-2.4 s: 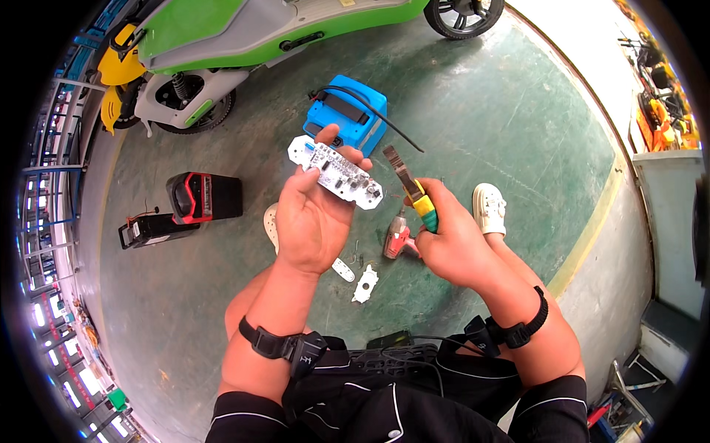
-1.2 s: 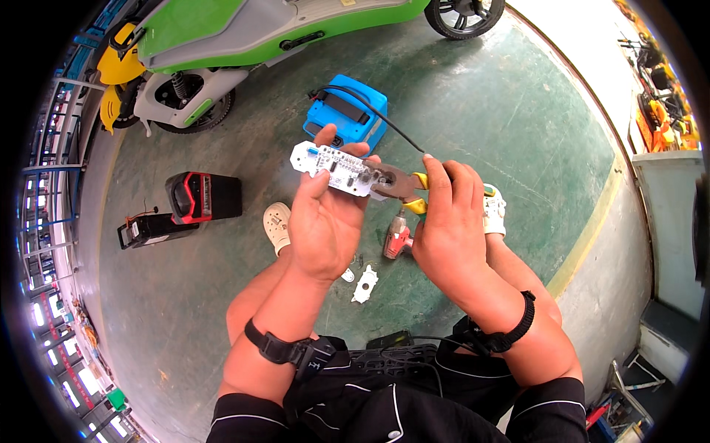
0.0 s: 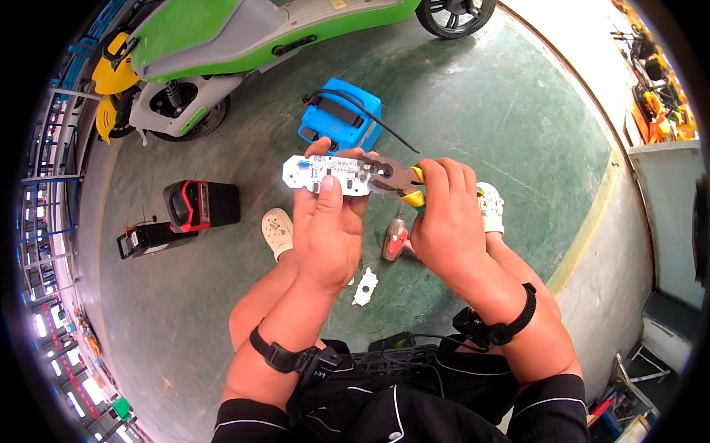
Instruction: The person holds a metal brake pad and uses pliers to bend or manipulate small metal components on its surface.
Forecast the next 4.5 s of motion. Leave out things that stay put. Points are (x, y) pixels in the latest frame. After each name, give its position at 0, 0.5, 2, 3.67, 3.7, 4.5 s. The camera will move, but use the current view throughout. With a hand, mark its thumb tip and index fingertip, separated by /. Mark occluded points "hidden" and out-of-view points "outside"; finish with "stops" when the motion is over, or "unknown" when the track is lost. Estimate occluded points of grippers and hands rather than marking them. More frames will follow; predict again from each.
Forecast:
white circuit board: (330, 175) (331, 175) (336, 181) (343, 193) stops
pliers with green and yellow handles: (416, 187) (408, 191) (400, 231) (400, 211) stops
left hand: (327, 176)/(327, 139) (332, 176)/(328, 143) (364, 188)/(348, 149) (371, 193)/(356, 168) stops
right hand: (430, 203)/(424, 165) (423, 211)/(414, 172) (404, 275)/(371, 238) (401, 245)/(387, 204) stops

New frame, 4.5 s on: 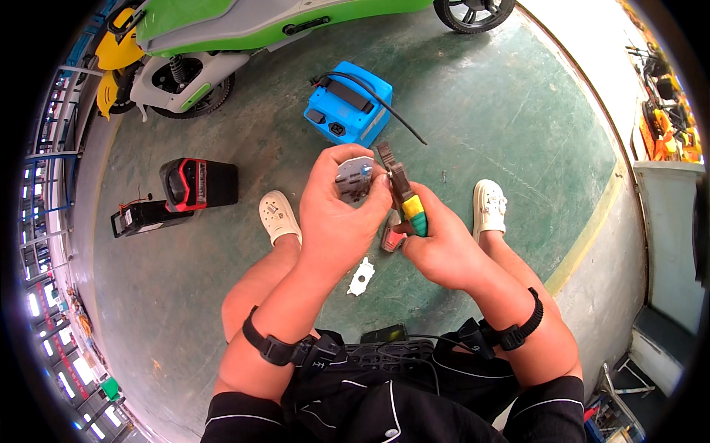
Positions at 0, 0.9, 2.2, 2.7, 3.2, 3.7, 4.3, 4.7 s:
white circuit board: (354, 179) (356, 174) (287, 157) (269, 177) (256, 180) (234, 178) (420, 279) (435, 306)
pliers with green and yellow handles: (409, 202) (409, 193) (408, 200) (388, 223) (386, 228) (384, 226) (387, 239) (390, 247)
left hand: (383, 181)/(368, 156) (398, 178)/(366, 145) (316, 139)/(308, 134) (303, 162)/(297, 152) (295, 167)/(287, 151) (273, 157)/(266, 149) (408, 286)/(404, 265) (408, 304)/(413, 291)
right hand: (408, 240)/(395, 195) (409, 227)/(399, 196) (419, 224)/(432, 210) (395, 234)/(409, 226) (399, 234)/(406, 227) (391, 237)/(402, 227) (386, 263)/(387, 250) (385, 266)/(381, 261)

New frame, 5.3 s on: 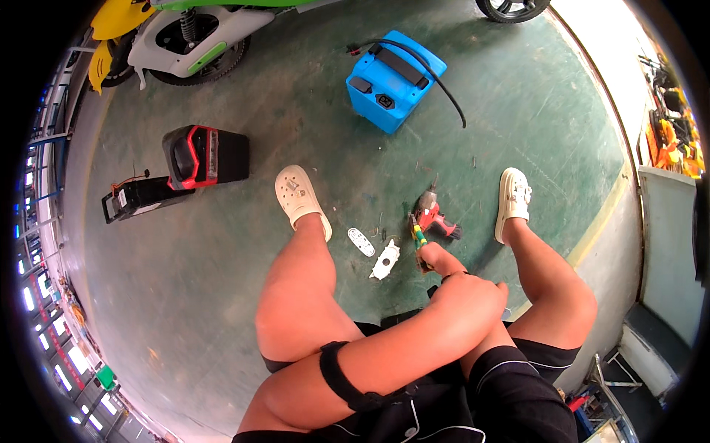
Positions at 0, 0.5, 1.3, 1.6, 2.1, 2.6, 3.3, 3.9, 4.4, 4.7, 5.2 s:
white circuit board: (507, 315) (519, 304) (512, 288) (496, 262) (480, 242) (459, 237) (483, 253) (464, 247) (457, 199) (497, 256) (480, 243)
pliers with green and yellow handles: (417, 234) (418, 242) (397, 195) (389, 184) (390, 191) (378, 159) (405, 200) (402, 202) (489, 154) (539, 189) (530, 166)
left hand: (477, 313)/(484, 297) (477, 322)/(486, 298) (482, 294)/(484, 275) (477, 270)/(472, 245) (473, 250)/(457, 225) (460, 245)/(448, 212) (473, 262)/(466, 239) (462, 255)/(459, 229) (469, 211)/(464, 199) (504, 256)/(505, 236) (502, 245)/(503, 225)
right hand: (418, 257)/(417, 258) (420, 263)/(421, 258) (405, 213)/(414, 203) (394, 198)/(407, 185) (391, 191)/(400, 178) (378, 158)/(382, 152) (421, 191)/(416, 190) (396, 218)/(401, 220) (488, 199)/(472, 191) (520, 231)/(503, 219) (514, 221)/(492, 206)

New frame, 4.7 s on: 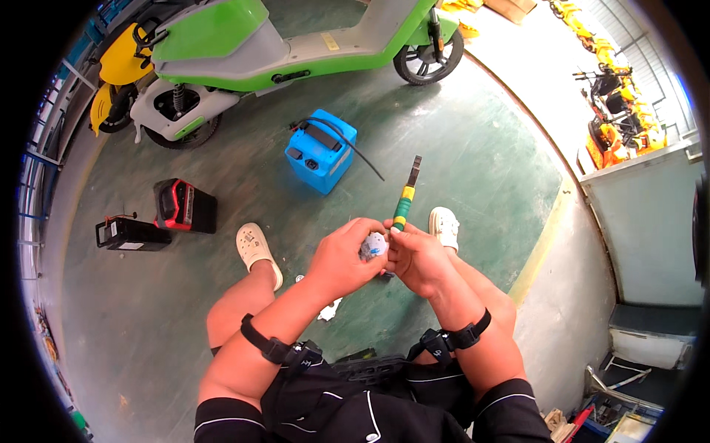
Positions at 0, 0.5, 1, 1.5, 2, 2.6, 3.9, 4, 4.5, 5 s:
white circuit board: (374, 247) (358, 239) (350, 210) (337, 205) (347, 217) (336, 213) (324, 225) stops
pliers with green and yellow handles: (407, 196) (392, 180) (388, 160) (383, 195) (387, 214) (385, 216) (376, 237) stops
left hand: (381, 247)/(377, 231) (379, 240)/(375, 224) (374, 211)/(370, 204) (352, 190)/(357, 196) (366, 210)/(370, 215) (356, 208)/(361, 212) (346, 215)/(347, 209) (346, 215)/(346, 208) (341, 212)/(345, 206) (336, 207)/(348, 209)
right hand: (396, 229)/(384, 226) (383, 220)/(372, 216) (382, 188)/(368, 198) (388, 231)/(378, 249) (362, 242)/(368, 224) (385, 258)/(362, 228) (378, 286)/(357, 245) stops

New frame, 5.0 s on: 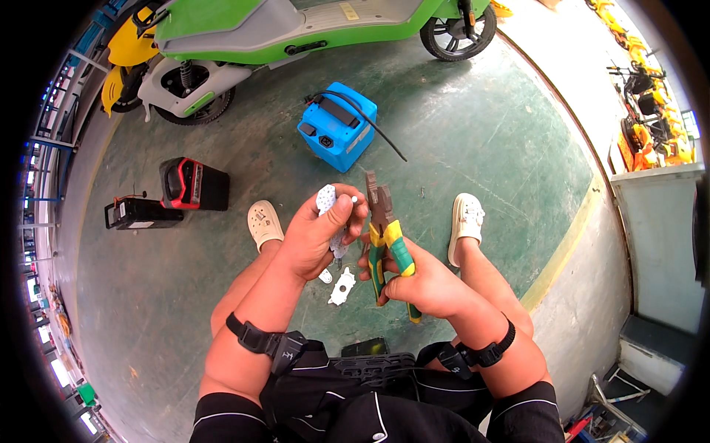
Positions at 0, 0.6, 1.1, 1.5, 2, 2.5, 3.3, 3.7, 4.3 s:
white circuit board: (331, 215) (326, 212) (336, 216) (342, 224) (336, 221) (331, 216) (332, 222) (335, 221) (329, 220)
left hand: (344, 197)/(358, 198) (351, 202)/(353, 193) (367, 212)/(362, 203) (367, 217)/(361, 206) (364, 219)/(358, 208) (362, 216)/(355, 203) (360, 214)/(356, 202) (362, 222)/(361, 207) (359, 224)/(353, 213)
right hand: (383, 291)/(365, 243) (386, 290)/(366, 240) (388, 285)/(370, 243) (395, 287)/(374, 250) (396, 282)/(375, 246) (393, 281)/(372, 247) (395, 285)/(370, 251) (406, 287)/(383, 256) (407, 285)/(382, 250)

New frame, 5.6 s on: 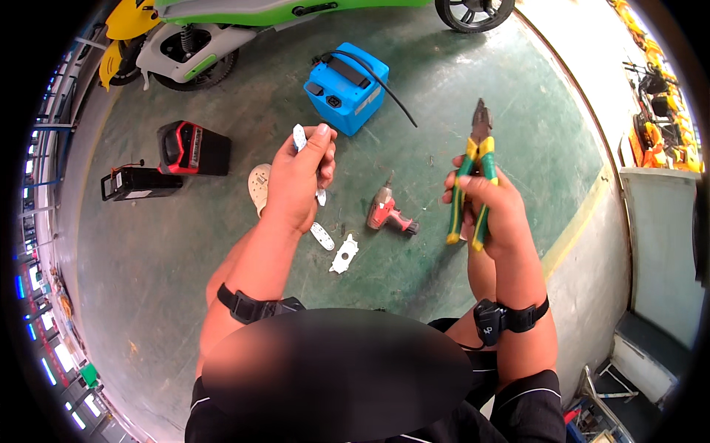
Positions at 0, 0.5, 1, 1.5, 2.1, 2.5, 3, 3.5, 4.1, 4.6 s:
white circuit board: (306, 157) (327, 149) (317, 171) (320, 168) (323, 174) (327, 179) (328, 181) (354, 174) (393, 223) (329, 194)
pliers with green and yellow handles: (479, 155) (474, 210) (455, 222) (461, 215) (455, 213) (451, 226) (460, 218) (435, 196) (436, 235) (456, 189)
left hand: (322, 128)/(332, 136) (355, 141)/(357, 150) (345, 166)/(346, 167) (345, 170)/(347, 167) (346, 174)/(347, 173) (350, 181)/(349, 177) (350, 183)/(350, 179) (373, 172)/(368, 173) (409, 223)/(408, 208) (368, 191)/(362, 179)
right hand: (467, 179)/(457, 162) (464, 204)/(463, 209) (449, 226)/(454, 228) (457, 217)/(461, 218) (454, 217)/(457, 218) (445, 226)/(451, 228) (456, 217)/(459, 223) (434, 179)/(433, 183) (426, 209)/(416, 213) (445, 189)/(433, 162)

